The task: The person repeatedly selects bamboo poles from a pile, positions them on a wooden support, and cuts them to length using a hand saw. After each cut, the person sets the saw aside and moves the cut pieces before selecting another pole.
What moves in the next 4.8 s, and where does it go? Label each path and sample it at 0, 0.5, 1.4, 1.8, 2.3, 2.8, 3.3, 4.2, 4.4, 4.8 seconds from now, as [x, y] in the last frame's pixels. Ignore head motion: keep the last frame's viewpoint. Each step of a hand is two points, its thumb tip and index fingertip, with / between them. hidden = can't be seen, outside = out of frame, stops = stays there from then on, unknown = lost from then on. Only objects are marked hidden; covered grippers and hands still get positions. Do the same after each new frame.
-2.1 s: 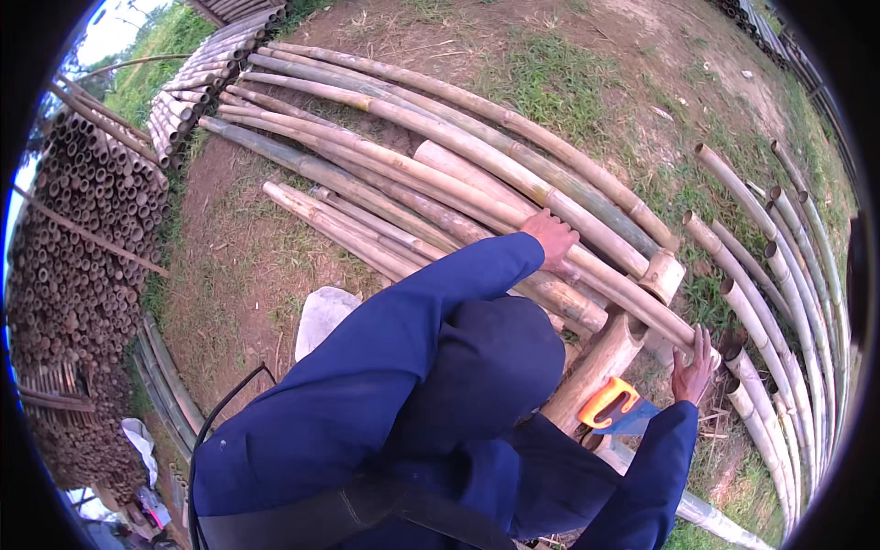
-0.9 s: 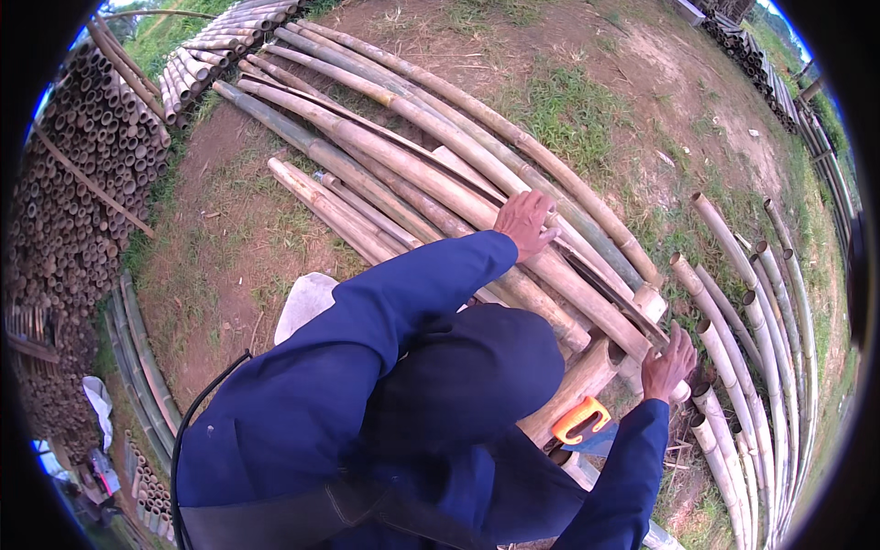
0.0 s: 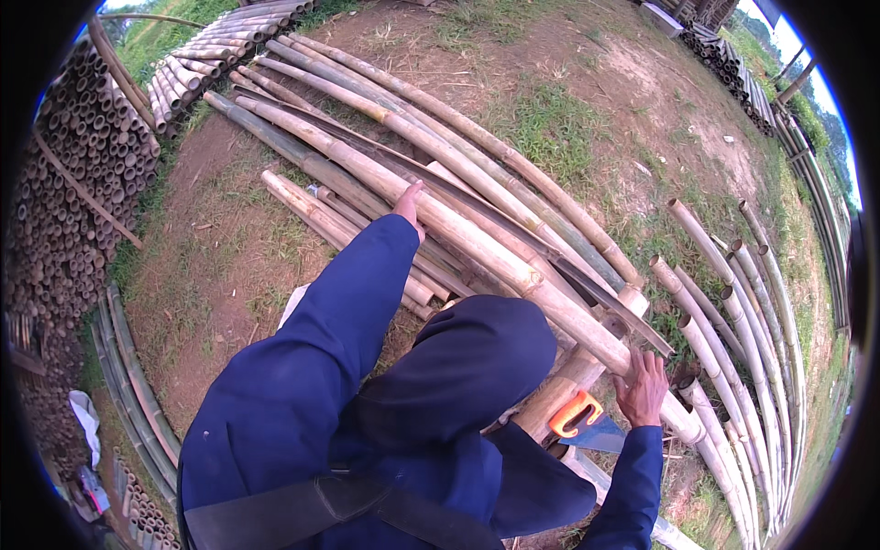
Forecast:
thick pale bamboo pole: [461, 234] [552, 162] outside outside [758, 108] [654, 316] [465, 236] [447, 239] [438, 236] [455, 251]
left hand: [417, 178]/[421, 185] [462, 28]/[450, 22] unknown
right hand: [616, 380]/[633, 349] [643, 383]/[676, 359] [598, 209]/[688, 167] unknown

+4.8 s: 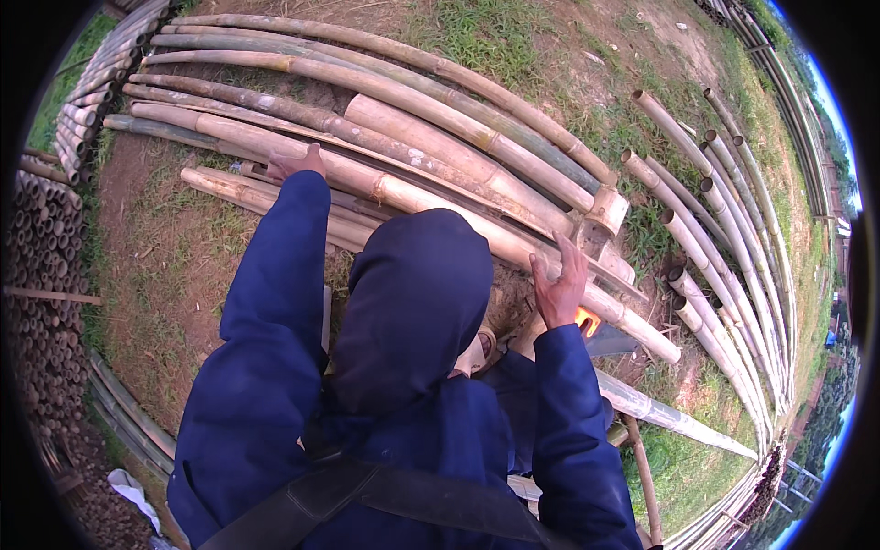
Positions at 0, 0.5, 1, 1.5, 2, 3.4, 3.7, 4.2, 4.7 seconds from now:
thin split bamboo strip: [426, 177] [400, 174] [423, 184] [412, 179] [406, 164] [394, 170] [390, 157] [400, 156] [410, 174]
left hand: [318, 146]/[277, 161] [378, 159]/[350, 134] [400, 183]/[392, 167] [404, 183]/[393, 163] [385, 165]/[389, 151] [472, 218]/[449, 185] [475, 207]/[450, 176] [485, 207]/[463, 173] [474, 218]/[459, 186]
right hand: [536, 254]/[556, 231] [522, 221]/[530, 218] [505, 214]/[514, 209] [501, 238]/[515, 229] [522, 219]/[526, 215] [580, 270]/[594, 253] [581, 262]/[594, 242] [587, 257]/[601, 239] [569, 267]/[582, 249]

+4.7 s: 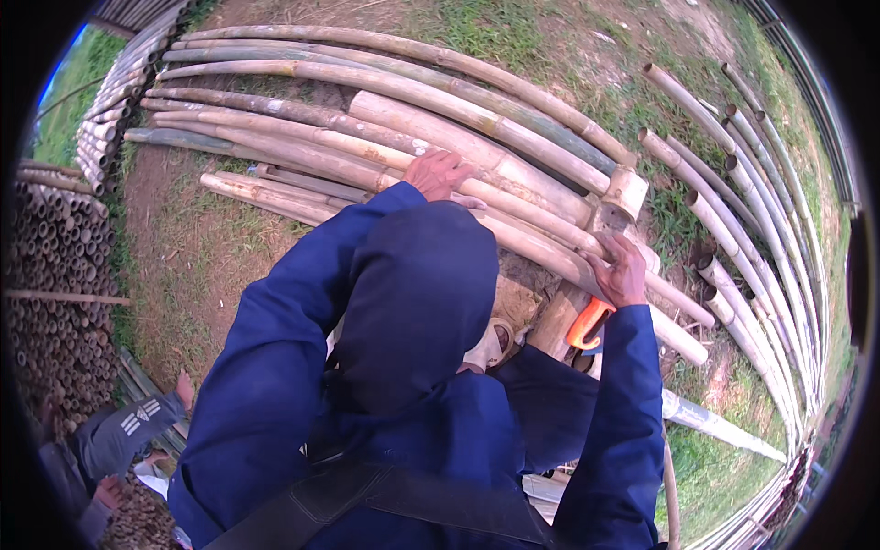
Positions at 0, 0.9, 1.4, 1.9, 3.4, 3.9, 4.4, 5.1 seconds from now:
thick pale bamboo pole: [385, 184] [478, 221] [368, 186] [368, 186] [454, 195] [464, 122] stops
thin split bamboo strip: [410, 164] [485, 210] [398, 175] [412, 173] [433, 180] [444, 110] [439, 110] [438, 107]
hand saw with orange handle: [591, 330] [591, 330] [591, 330] [591, 330] [591, 330] [645, 330] [686, 370] [689, 270]
left hand: [481, 206]/[464, 174] [466, 235]/[476, 198] [476, 216]/[482, 202] [482, 225]/[484, 201] [473, 227]/[494, 198] [501, 154]/[517, 122] stops
right hand: [585, 254]/[598, 235] [556, 278]/[575, 245] [638, 334]/[660, 290] [640, 328]/[660, 298] [537, 258]/[569, 235] [569, 318]/[594, 319] [628, 380]/[634, 382] [596, 327]/[605, 321]

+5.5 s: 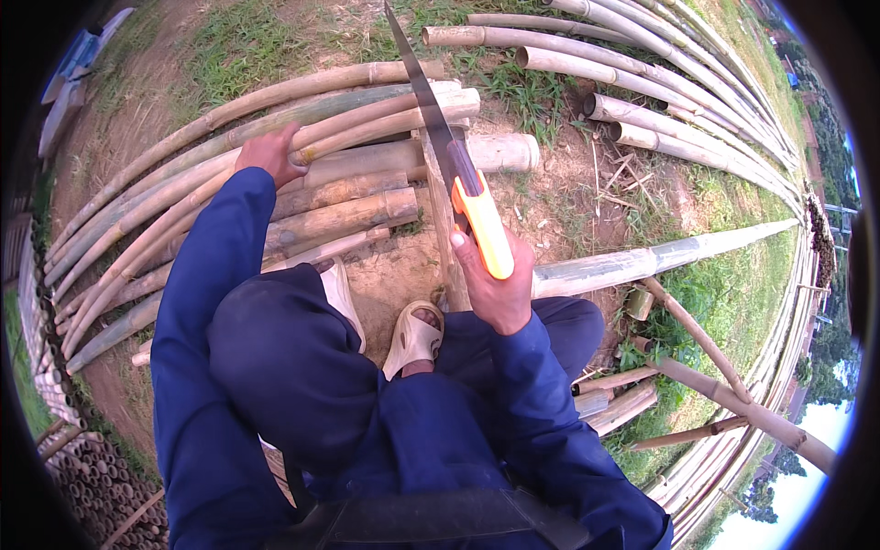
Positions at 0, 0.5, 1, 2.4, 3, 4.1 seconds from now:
thick pale bamboo pole: [223, 188] [225, 188] [224, 188] [221, 188] [206, 203] [192, 211]
thin split bamboo strip: [223, 177] [223, 178] [224, 181] [221, 177] [171, 227] [215, 345]
hand saw with orange handle: [455, 154] [454, 156] [440, 128] [483, 269] [452, 120] [454, 118]
left hand: [303, 167]/[295, 124] [305, 166]/[295, 128] [305, 165]/[294, 128] [305, 168]/[295, 128] [303, 164]/[293, 140] [329, 284]/[324, 273]
right hand: [453, 235]/[461, 239] [455, 245]/[460, 246] [443, 212]/[448, 218] [479, 326]/[482, 321] [460, 195]/[468, 205] [462, 188]/[470, 197]

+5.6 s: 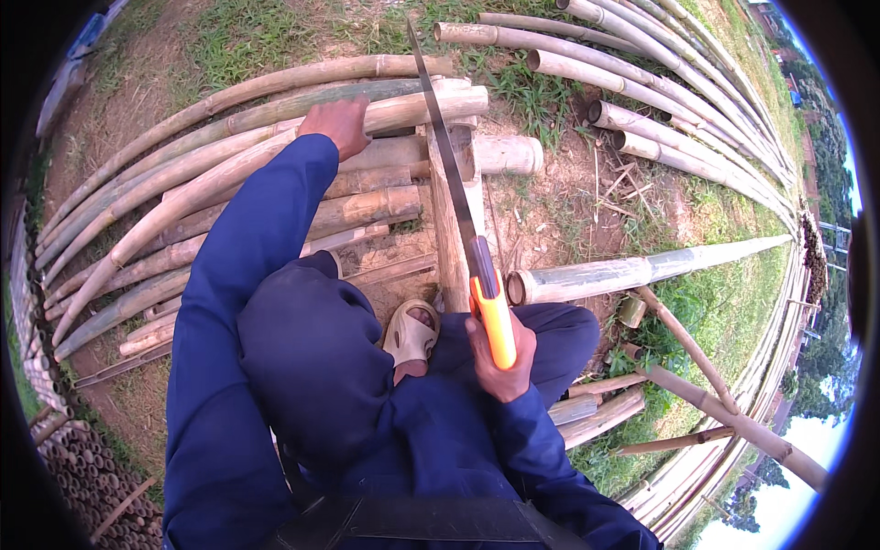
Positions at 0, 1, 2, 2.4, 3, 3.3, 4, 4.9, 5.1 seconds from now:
hand saw with orange handle: [472, 236] [475, 248] [473, 247] [463, 186] [480, 259] [446, 140] [482, 278] [468, 233] [464, 208]
right hand: [468, 314]/[477, 295] [471, 323]/[480, 300] [470, 320]/[476, 301] [464, 271]/[470, 264] [479, 331]/[486, 312] [453, 239]/[458, 239] [480, 350]/[488, 330] [468, 309]/[473, 295] [467, 279]/[474, 271]

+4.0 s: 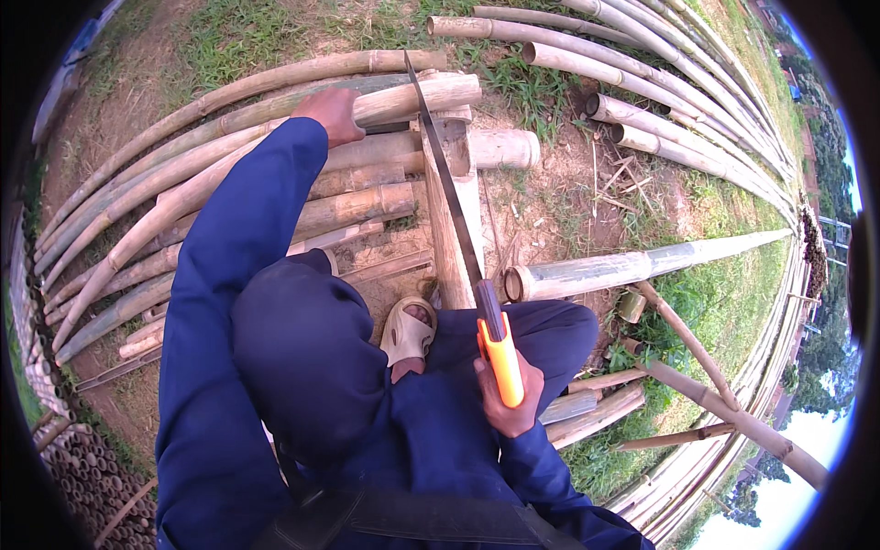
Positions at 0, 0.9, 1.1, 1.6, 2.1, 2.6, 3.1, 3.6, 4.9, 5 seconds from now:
hand saw with orange handle: [477, 275] [462, 230] [458, 204] [445, 158] [454, 191] [467, 239] [441, 142] [472, 252] [471, 260] [474, 271]
right hand: [476, 348]/[484, 328] [463, 307]/[469, 293] [462, 276]/[469, 268] [450, 237]/[454, 232] [458, 287]/[466, 277] [468, 323]/[476, 309] [442, 221]/[447, 223] [478, 335]/[484, 322] [467, 333]/[476, 314] [469, 330]/[478, 310]

